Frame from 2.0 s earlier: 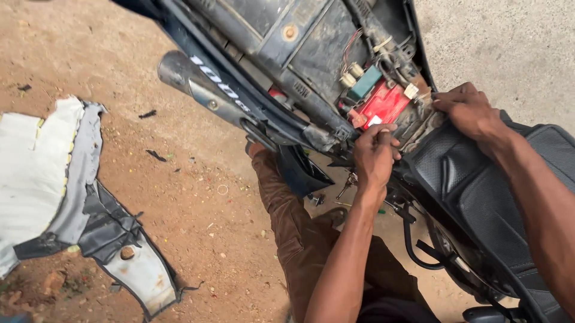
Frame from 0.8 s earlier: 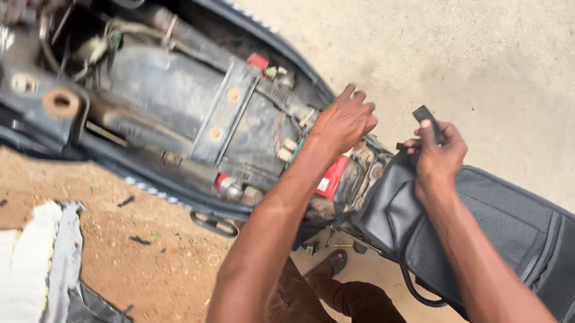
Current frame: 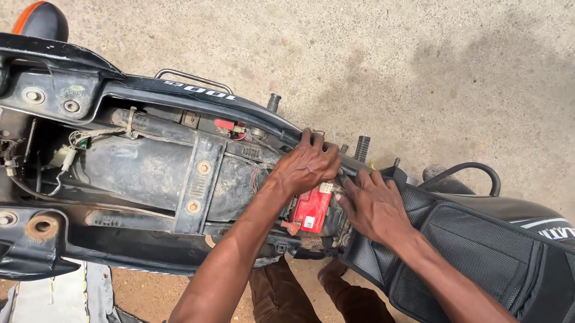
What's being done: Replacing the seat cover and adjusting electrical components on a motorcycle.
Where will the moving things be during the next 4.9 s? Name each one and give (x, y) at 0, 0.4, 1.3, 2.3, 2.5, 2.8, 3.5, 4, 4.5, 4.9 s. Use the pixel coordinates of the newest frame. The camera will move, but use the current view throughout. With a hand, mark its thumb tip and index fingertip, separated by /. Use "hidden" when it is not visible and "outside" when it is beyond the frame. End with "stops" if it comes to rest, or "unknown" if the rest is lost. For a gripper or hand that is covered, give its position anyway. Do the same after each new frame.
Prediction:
black tank cover with zip pockets: (503, 274) (498, 272) (472, 281) (479, 288) (478, 287) (485, 272) (488, 291) (478, 259) (439, 246) (439, 246)
left hand: (327, 166)/(331, 154) (327, 163)/(327, 156) (328, 162)/(332, 152) (328, 160)/(328, 150) (331, 161)/(331, 150) (331, 158)/(333, 147) (330, 156)/(335, 143) (336, 150)/(336, 144) unknown
right hand: (348, 195)/(347, 179) (342, 188)/(343, 181) (341, 189)/(346, 169) (342, 188)/(339, 176) (342, 185)/(341, 178) (345, 179)/(344, 174) (335, 187)/(341, 170) (337, 187)/(341, 155) (328, 176)/(339, 155) (333, 164)/(344, 157)

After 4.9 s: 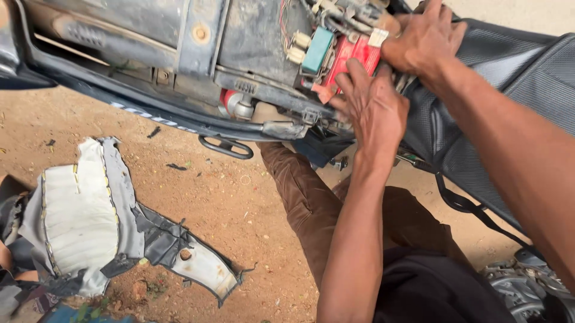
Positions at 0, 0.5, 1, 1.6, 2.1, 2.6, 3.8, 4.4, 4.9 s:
black tank cover with zip pockets: (530, 112) outside outside outside outside outside outside outside (518, 132)
left hand: (399, 94)/(386, 75) (422, 46)/(399, 36) (432, 30)/(405, 36) (432, 32)/(410, 34) (418, 17)/(409, 43) (420, 3)/(417, 40) (414, 7)/(408, 25) (400, 11)/(402, 46) (411, 21)/(408, 50)
right hand: (386, 24)/(400, 19) (380, 24)/(400, 1) (383, 22)/outside (384, 21)/outside (384, 23)/outside (387, 23)/(407, 2) (387, 13)/outside (386, 19)/outside (392, 33)/(403, 11)

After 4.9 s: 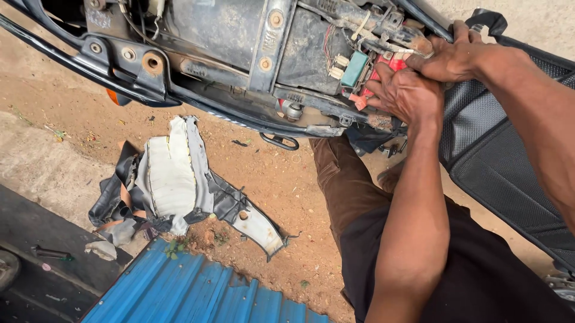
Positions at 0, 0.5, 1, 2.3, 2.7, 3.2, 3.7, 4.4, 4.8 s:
black tank cover with zip pockets: (521, 161) (531, 154) outside outside outside (561, 181) outside outside outside
left hand: (422, 62)/(420, 85) (453, 64)/(430, 69) (416, 15)/outside (411, 88)/(404, 80) (397, 88)/(394, 83) (384, 99)/(377, 87) (401, 77)/(407, 80) (380, 144)/(389, 154) (454, 164)/(451, 102)
right hand: (413, 63)/(430, 39) (413, 58)/(432, 38) (409, 53)/(424, 29) outside unknown

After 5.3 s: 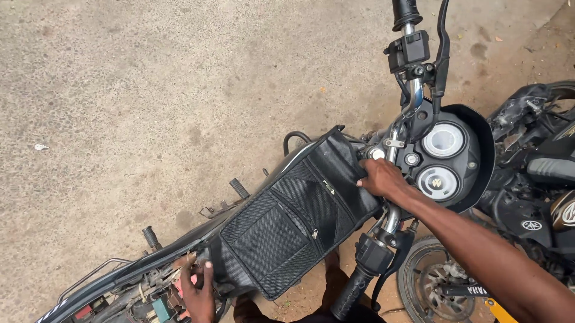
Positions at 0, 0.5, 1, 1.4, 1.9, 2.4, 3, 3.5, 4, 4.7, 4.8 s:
black tank cover with zip pockets: (296, 215) (294, 220) (302, 217) (299, 221) (316, 220) (331, 208) (326, 217) (322, 221) (333, 219) (346, 224) (348, 225)
motorcycle handlebar with gauges: (392, 157) (392, 157) (397, 147) (399, 142) (431, 146) (431, 146) (431, 146) (431, 146) (431, 146) hidden hidden
left hand: (210, 267)/(203, 266) (226, 259)/(211, 255) (237, 258)/(221, 257) (233, 261)/(215, 260) (236, 266)/(220, 264) (228, 264)/(219, 257) (252, 258)/(234, 250) (250, 265)/(228, 260) (272, 263)/(261, 250) (245, 273)/(229, 265) (237, 278)/(232, 271)
right hand: (359, 183)/(361, 164) (360, 189)/(355, 165) (376, 320)/(377, 301) (472, 321)/(450, 295) (383, 168)/(400, 159) (384, 158)/(389, 161) (400, 179)/(411, 178) (387, 175)/(399, 183) (396, 176)/(400, 173) (350, 183)/(362, 157) (351, 182)/(364, 155)

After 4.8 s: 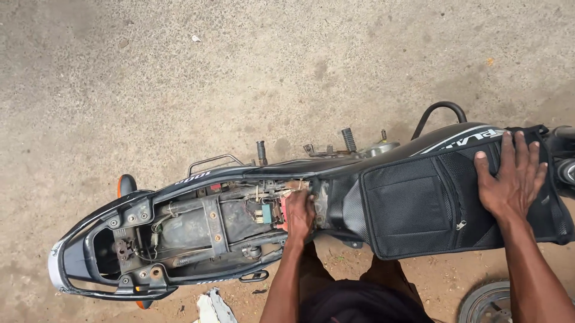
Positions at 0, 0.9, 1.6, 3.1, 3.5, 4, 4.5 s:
black tank cover with zip pockets: (447, 197) (441, 197) (438, 204) (437, 200) (431, 207) (421, 204) (416, 207)
left hand: (308, 199)/(305, 191) (289, 202)/(294, 212) (282, 194)/(289, 202) (309, 182)/(312, 176) (304, 176)/(302, 170) (297, 179)/(293, 173) (279, 182)/(279, 179)
right hand: (477, 155)/(508, 133) (482, 147)/(509, 129) (489, 149)/(518, 130) (317, 162)/(317, 164) (313, 167)/(307, 161) (307, 169)/(307, 173) (320, 187)/(313, 175)

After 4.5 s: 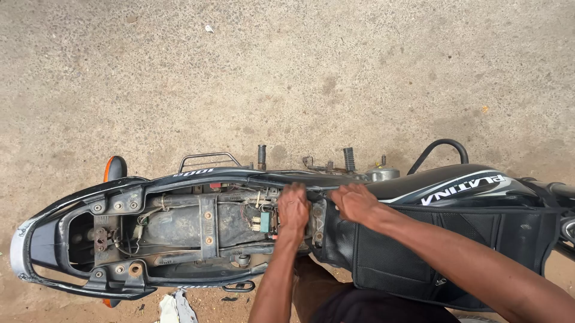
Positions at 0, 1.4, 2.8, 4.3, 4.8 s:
black tank cover with zip pockets: (440, 251) (444, 242) (446, 231) (418, 238) (416, 235)
left hand: (297, 196)/(298, 193) (308, 197)/(304, 198) (304, 186)/(307, 184) (299, 199)/(300, 192) (296, 193)/(300, 189)
right hand: (342, 211)/(335, 196) (345, 207)/(324, 191) (329, 194)/(320, 186) (312, 208)/(309, 207) (304, 202)/(305, 199)

